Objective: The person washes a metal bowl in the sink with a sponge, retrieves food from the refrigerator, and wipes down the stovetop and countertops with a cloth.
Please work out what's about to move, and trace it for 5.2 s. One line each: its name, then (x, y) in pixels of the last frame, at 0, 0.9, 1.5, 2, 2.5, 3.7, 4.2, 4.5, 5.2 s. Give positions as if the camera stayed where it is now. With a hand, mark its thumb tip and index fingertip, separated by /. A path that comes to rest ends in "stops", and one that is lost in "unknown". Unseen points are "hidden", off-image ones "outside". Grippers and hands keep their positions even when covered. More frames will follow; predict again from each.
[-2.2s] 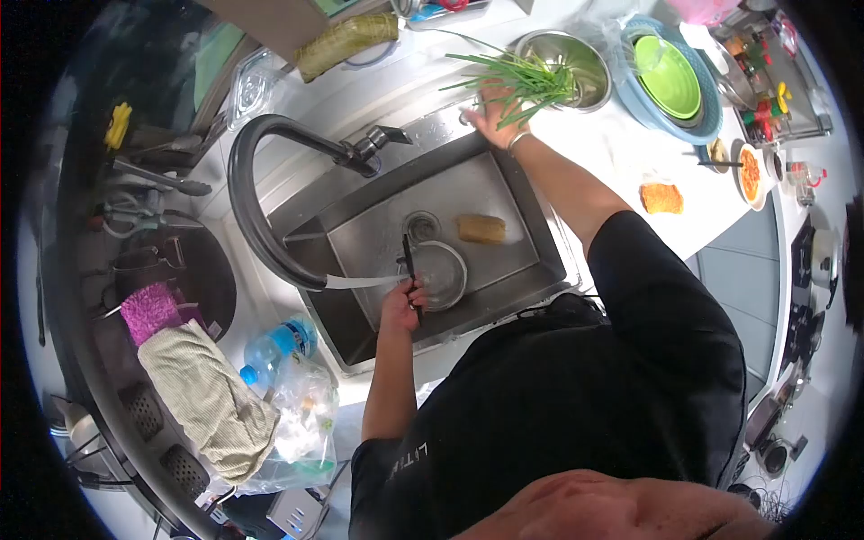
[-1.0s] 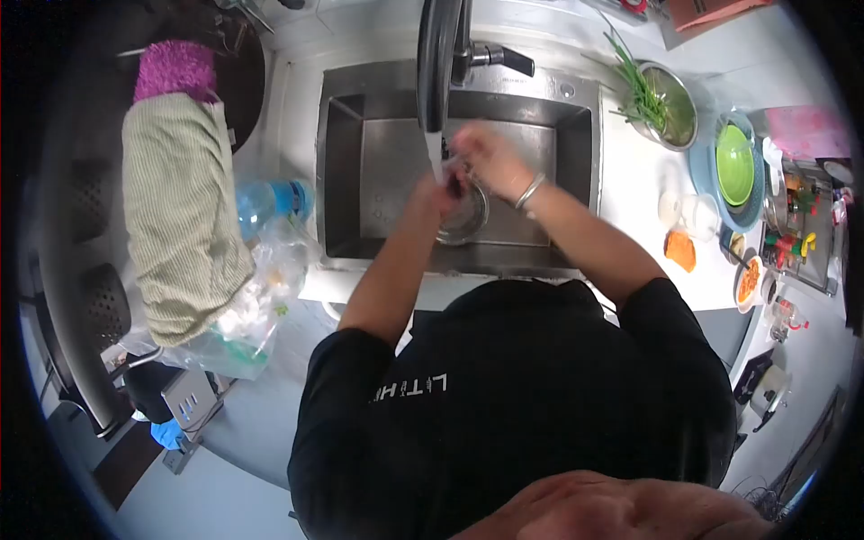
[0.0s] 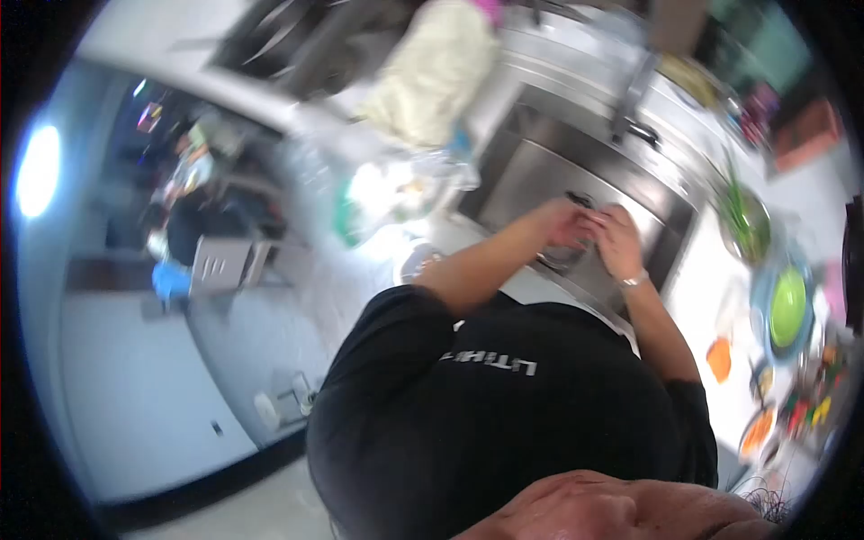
black chopsticks: (581, 201) outside hidden hidden hidden hidden hidden hidden hidden
small metal spoon: hidden (498, 206) (529, 193) (696, 322) (809, 378) hidden hidden hidden hidden
empty steel bowl: (563, 247) (563, 247) (563, 247) (563, 247) (564, 235) (618, 187) (595, 191) (589, 197) (800, 326)
clear plastic container: (740, 329) (740, 329) (740, 329) (740, 329) (740, 329) (740, 329) (730, 328) (713, 327) (703, 319)
left hand: (587, 208)/(597, 217) (479, 217)/(480, 217) (526, 211)/(533, 212) (546, 211)/(543, 208) (552, 238)/(548, 242) (587, 180)/(618, 158) (568, 190)/(590, 157) (564, 181)/(578, 153) (794, 319)/(791, 318)

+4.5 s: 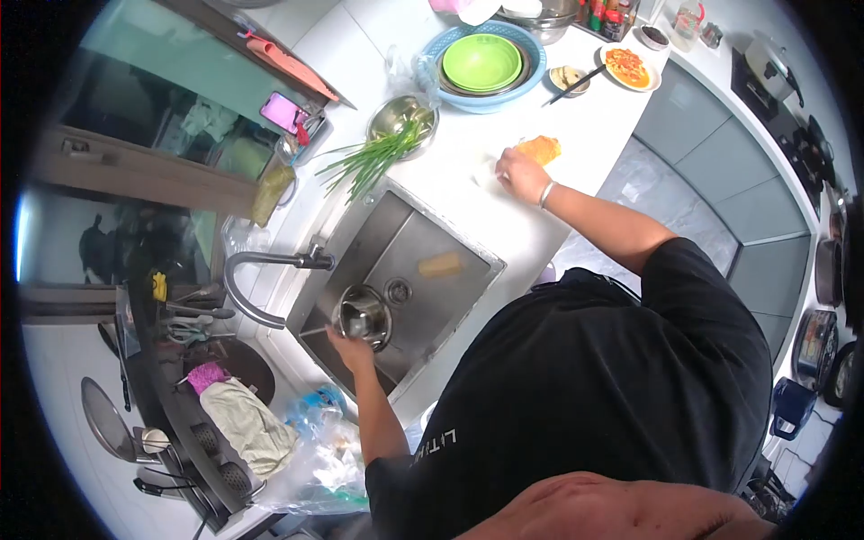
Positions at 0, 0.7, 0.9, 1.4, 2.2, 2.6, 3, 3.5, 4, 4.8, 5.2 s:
empty steel bowl: (362, 317) (474, 60) (484, 53) (481, 56) (481, 56) (481, 56) (481, 56) (481, 56) (481, 56) (481, 56) hidden
domed steel wok lid: hidden hidden hidden (841, 196) (841, 196) (841, 196) (841, 191) (838, 196) hidden (678, 74) (517, 65)
left hand: (349, 335)/(325, 324) (460, 78)/(464, 79) (473, 62)/(475, 67) (456, 75)/(440, 86) (748, 80)/(751, 80) (769, 119)/(768, 115) (764, 164)/(758, 162) (742, 197)/(736, 201) (730, 215)/(722, 217) (679, 259)/(676, 262) (666, 301)/(668, 300)
right hand: (503, 176)/(501, 175) (602, 149)/(589, 127) (646, 128)/(638, 112) (682, 147)/(679, 137) unknown

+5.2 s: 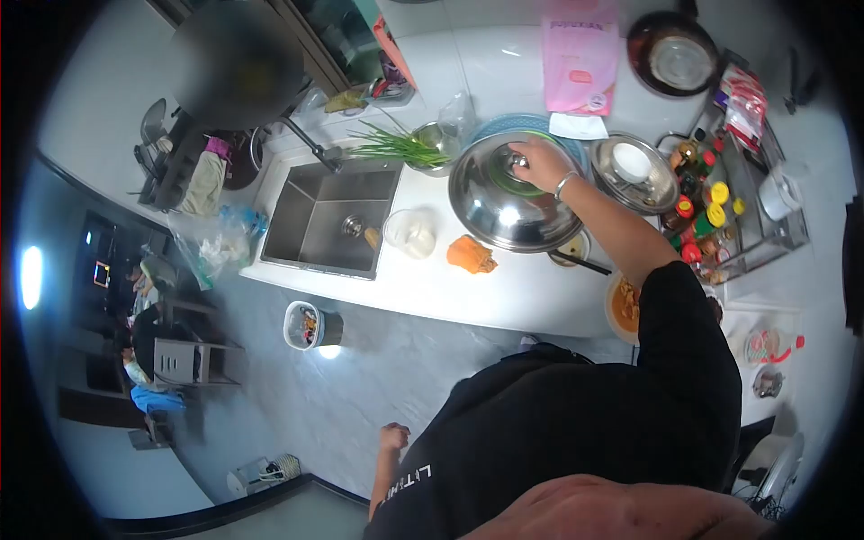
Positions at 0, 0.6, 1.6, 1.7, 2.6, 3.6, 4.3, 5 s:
domed steel wok lid: (517, 190) (523, 163) stops
steel bowl of green onions: (432, 148) (432, 148) (407, 163) stops
clear plastic bag of meat: (456, 119) (456, 119) (409, 138) (405, 139) (445, 199) (362, 345) (260, 325) (285, 299)
left hand: (405, 428)/(406, 430) (351, 248)/(340, 250) (382, 180)/(381, 184) (382, 191)/(379, 191) (381, 169)/(385, 157) (323, 337)/(324, 332) (256, 319)/(259, 313) (276, 300)/(280, 295)
right hand: (518, 169)/(513, 148) (481, 122)/(468, 98) (408, 98)/(408, 93) (402, 95)/(400, 87) (473, 230)/(475, 216) (332, 337)/(330, 339) (249, 332)/(245, 319) (276, 297)/(274, 284)

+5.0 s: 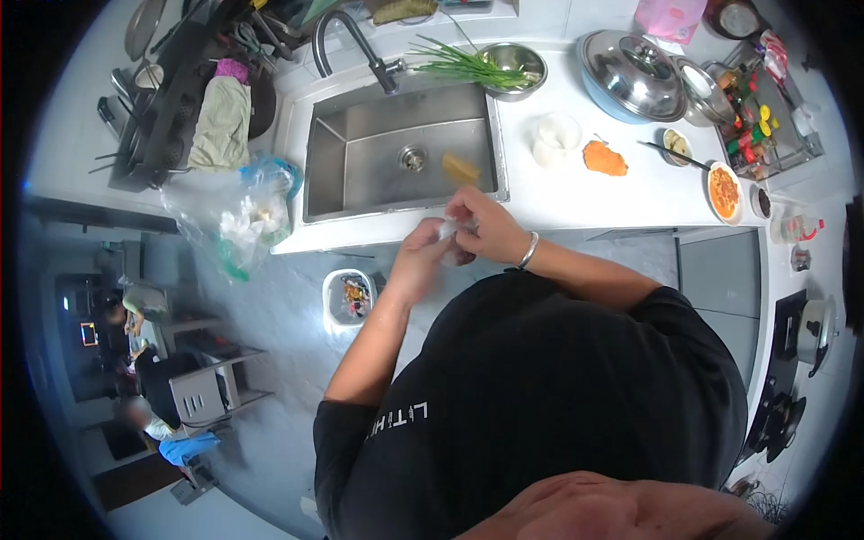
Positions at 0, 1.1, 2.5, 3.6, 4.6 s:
clear plastic bag of meat: (452, 235) (460, 248) (187, 345) (176, 229) (125, 217)
left hand: (451, 238)/(456, 228) (397, 202)/(329, 176) unknown
right hand: (460, 230)/(454, 210) (464, 246)/(451, 228) (202, 344)/(198, 339) (179, 228)/(182, 224) (129, 207)/(129, 209)

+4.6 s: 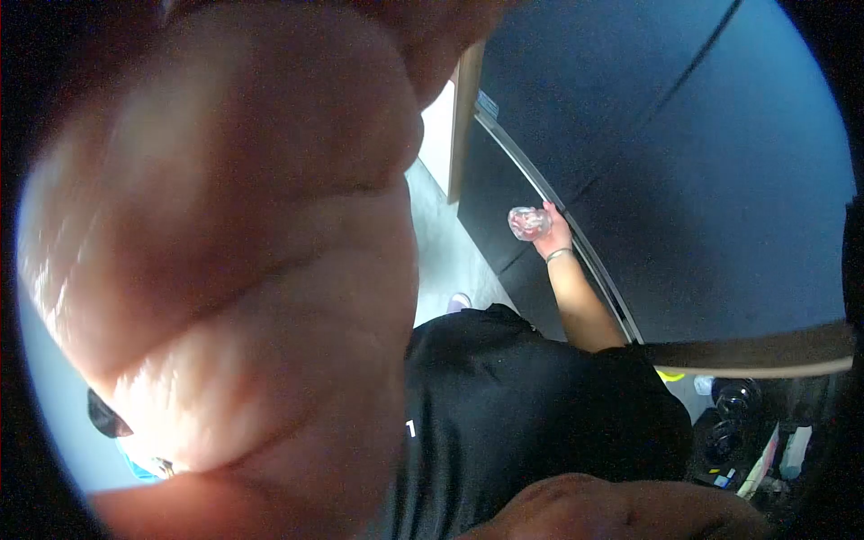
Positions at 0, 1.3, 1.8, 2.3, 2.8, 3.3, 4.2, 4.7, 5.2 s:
clear plastic bag of meat: (529, 223) (528, 251) (588, 193) hidden hidden hidden hidden hidden hidden
dark refrigerator door: (574, 88) (519, 56) (374, 12) (327, 25) outside (370, 20) hidden hidden hidden
right hand: (552, 202)/(542, 205) (528, 261)/(532, 245) (609, 179)/(595, 175) unknown

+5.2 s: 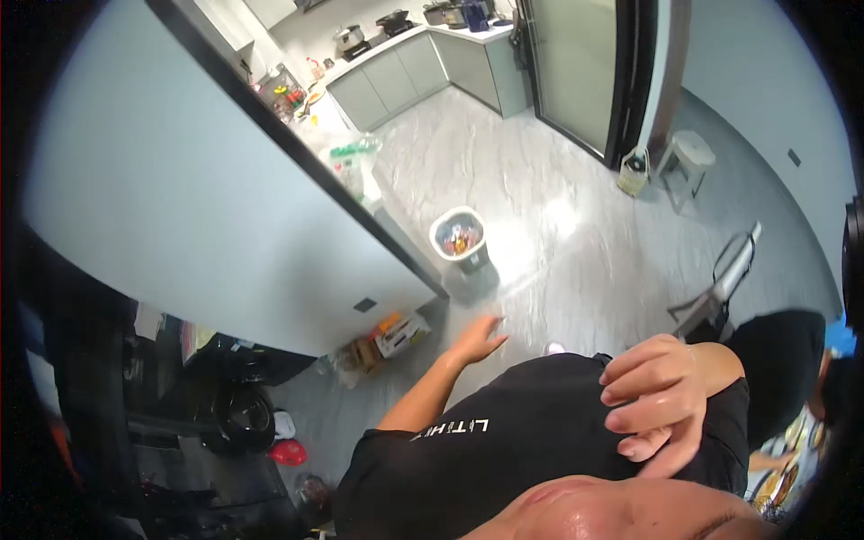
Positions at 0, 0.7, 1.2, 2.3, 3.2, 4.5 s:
orange cloth: hidden (313, 122) (313, 122) (362, 68) (416, 29) (425, 22)
left hand: (505, 339)/(500, 317) (462, 196)/(456, 201) (437, 112)/(434, 115) (354, 61)/(360, 63) (365, 69)/(364, 74) (379, 25)/(382, 29)
right hand: (623, 441)/(622, 479) (549, 129)/(556, 129) (510, 89)/(514, 91) (371, 53)/(371, 57) (411, 30)/(414, 26) (418, 22)/(418, 22)

